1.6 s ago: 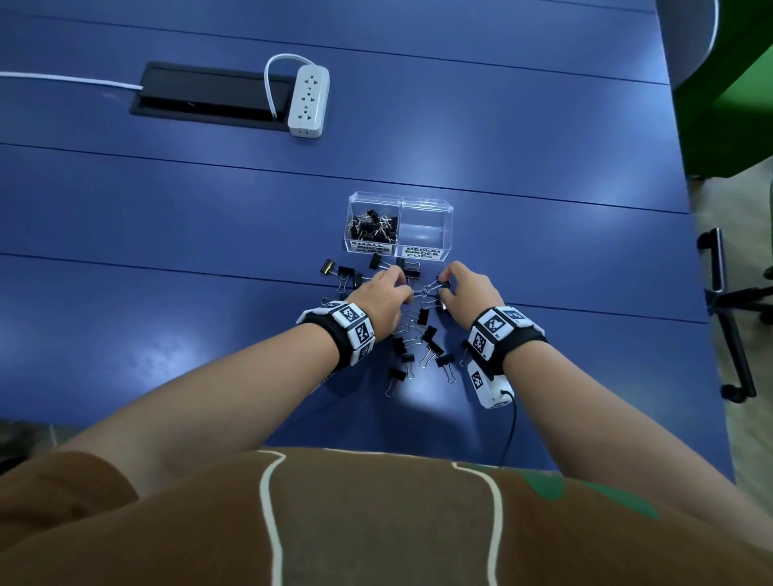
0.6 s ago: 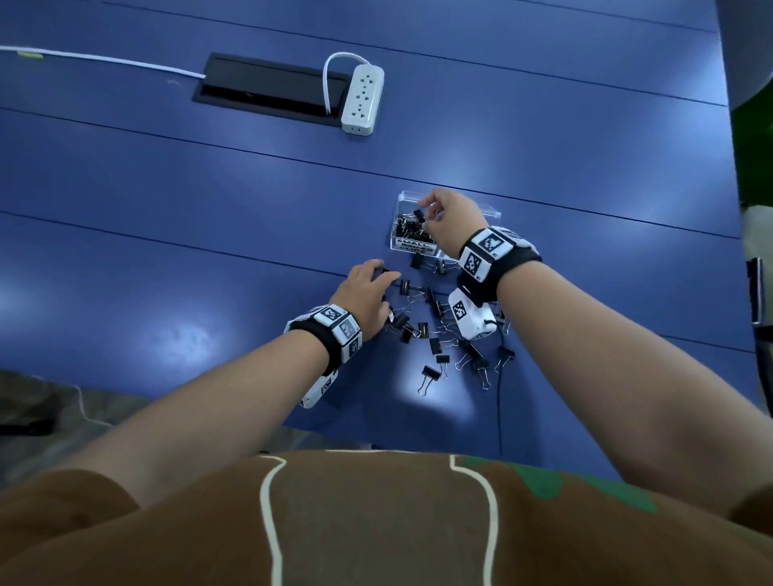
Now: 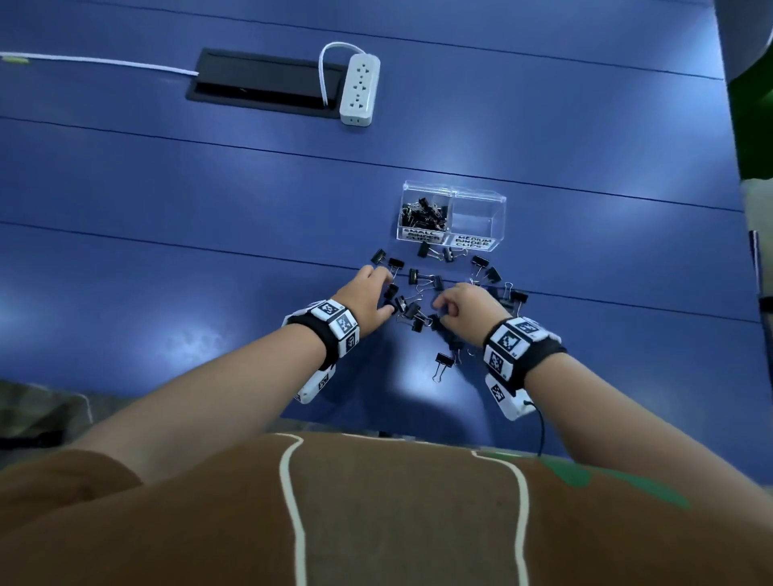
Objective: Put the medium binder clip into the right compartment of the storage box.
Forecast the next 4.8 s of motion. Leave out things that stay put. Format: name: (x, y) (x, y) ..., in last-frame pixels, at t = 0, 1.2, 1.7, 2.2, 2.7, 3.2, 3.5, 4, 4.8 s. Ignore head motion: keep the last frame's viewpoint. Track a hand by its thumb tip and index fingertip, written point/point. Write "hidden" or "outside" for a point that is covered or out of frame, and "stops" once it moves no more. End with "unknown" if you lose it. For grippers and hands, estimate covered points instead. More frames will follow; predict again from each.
black binder clip: hidden hidden hidden (515, 297) (511, 311) (512, 243) (499, 219) (499, 219) hidden
left hand: (394, 309)/(390, 284) (443, 344)/(452, 340) (428, 209)/(424, 199) (460, 299)/(471, 287) (460, 308)/(470, 295) (448, 312)/(461, 297) (464, 293)/(475, 276) (476, 218)/(485, 210) (457, 327)/(465, 311)
right hand: (447, 313)/(436, 310) (485, 356)/(488, 344) (509, 316)/(507, 313) (500, 300)/(506, 296) (492, 319)/(489, 308) (499, 256)/(498, 253) (484, 210)/(482, 207) (500, 287)/(487, 275) (501, 350)/(495, 327)

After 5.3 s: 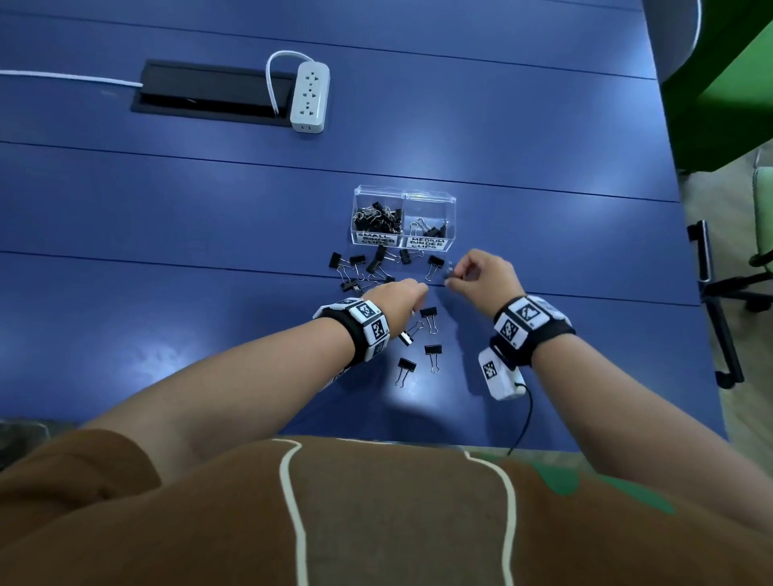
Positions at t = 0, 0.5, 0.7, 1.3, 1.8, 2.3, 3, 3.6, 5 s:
black binder clip: (429, 314) (429, 314) (429, 314) (429, 314) (425, 314) (446, 243) hidden hidden hidden
black binder clip: (435, 262) (435, 262) (430, 259) (444, 288) hidden hidden hidden hidden hidden
left hand: (401, 312)/(413, 310) (419, 263)/(425, 257) (428, 230)/(432, 223) (425, 244)/(433, 232) (386, 310)/(389, 293) (379, 296)/(383, 295) (329, 267)/(336, 236) (338, 275)/(339, 262) (421, 218)/(428, 212)
right hand: (450, 285)/(459, 282) (441, 246)/(438, 247) (449, 284)/(432, 266) (446, 293)/(446, 289) (432, 318)/(425, 311) (439, 252)/(436, 249) (383, 296)/(372, 258) (400, 296)/(394, 284) (438, 297)/(434, 292)

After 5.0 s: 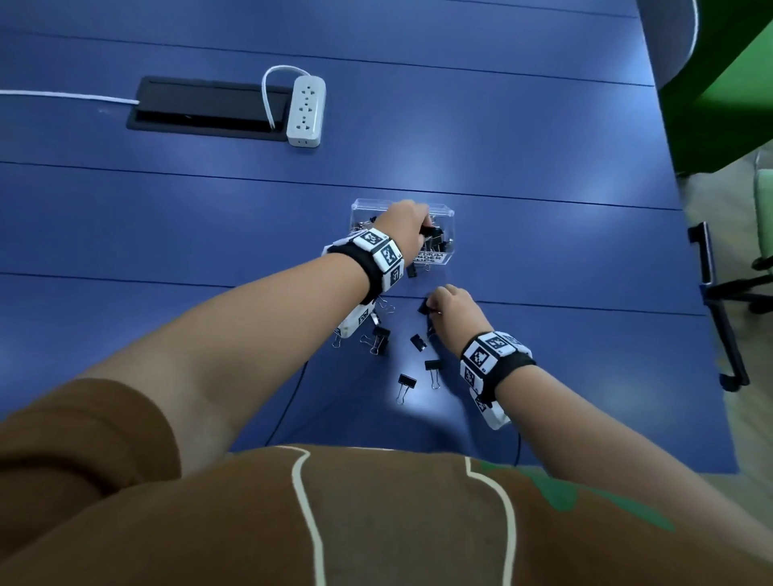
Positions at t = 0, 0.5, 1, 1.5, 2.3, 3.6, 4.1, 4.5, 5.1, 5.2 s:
black binder clip: (406, 383) (406, 383) (406, 383) (406, 383) (406, 383) (405, 382) (415, 363) (421, 337) (428, 226) hidden
black binder clip: (434, 366) (434, 366) (434, 366) (434, 366) (434, 366) (417, 372) (421, 358) (425, 335) (429, 225) hidden
black binder clip: (418, 343) (418, 343) (418, 343) (418, 343) (426, 260) hidden hidden hidden hidden hidden
black binder clip: hidden hidden (376, 345) (376, 345) (376, 345) (376, 345) (371, 343) (353, 332) (336, 331) (337, 331)
left hand: (418, 233)/(424, 226) (388, 280)/(397, 273) (350, 298)/(365, 270) (366, 298)/(370, 284) (380, 323)/(376, 306) (398, 272)/(416, 258) (365, 349)/(372, 335) (356, 331)/(352, 327) (342, 341)/(342, 310) (343, 338)/(342, 309)
right hand: (437, 311)/(432, 306) (446, 260)/(440, 251) (416, 281)/(403, 272) (421, 303)/(420, 294) (422, 266)/(426, 253) (419, 379)/(403, 368) (420, 364)/(415, 362) (421, 337)/(421, 336) (421, 227)/(424, 224) (403, 251)/(406, 245)

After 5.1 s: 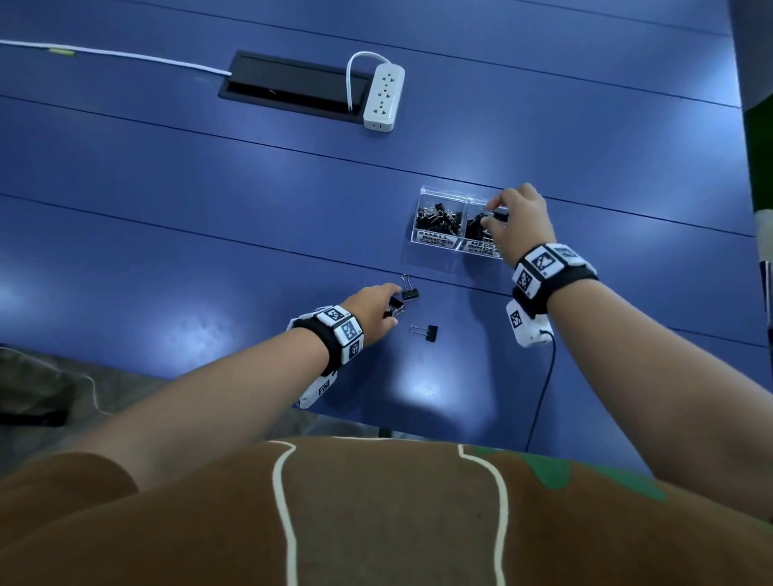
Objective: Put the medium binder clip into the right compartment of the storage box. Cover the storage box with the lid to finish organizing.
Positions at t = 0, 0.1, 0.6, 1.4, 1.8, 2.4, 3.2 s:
clear plastic box lid: (466, 198) (466, 198) (466, 198) (466, 198) (466, 198) (474, 196) (477, 177)
black binder clip: (430, 332) (430, 332) (433, 306) (457, 299) (525, 259) hidden hidden
black binder clip: (395, 306) (395, 305) (395, 300) (450, 233) hidden hidden hidden
left hand: (396, 318)/(398, 289) (396, 315)/(397, 288) (399, 308)/(390, 296) (448, 243)/(458, 236) (502, 216)/(515, 208) (441, 192)/(453, 183) (415, 161)/(417, 159)
right hand: (489, 217)/(493, 215) (470, 237)/(472, 233) (432, 317)/(431, 307) (455, 306)/(454, 302) (519, 264)/(515, 262) (494, 221)/(491, 218) (539, 182)/(511, 199)

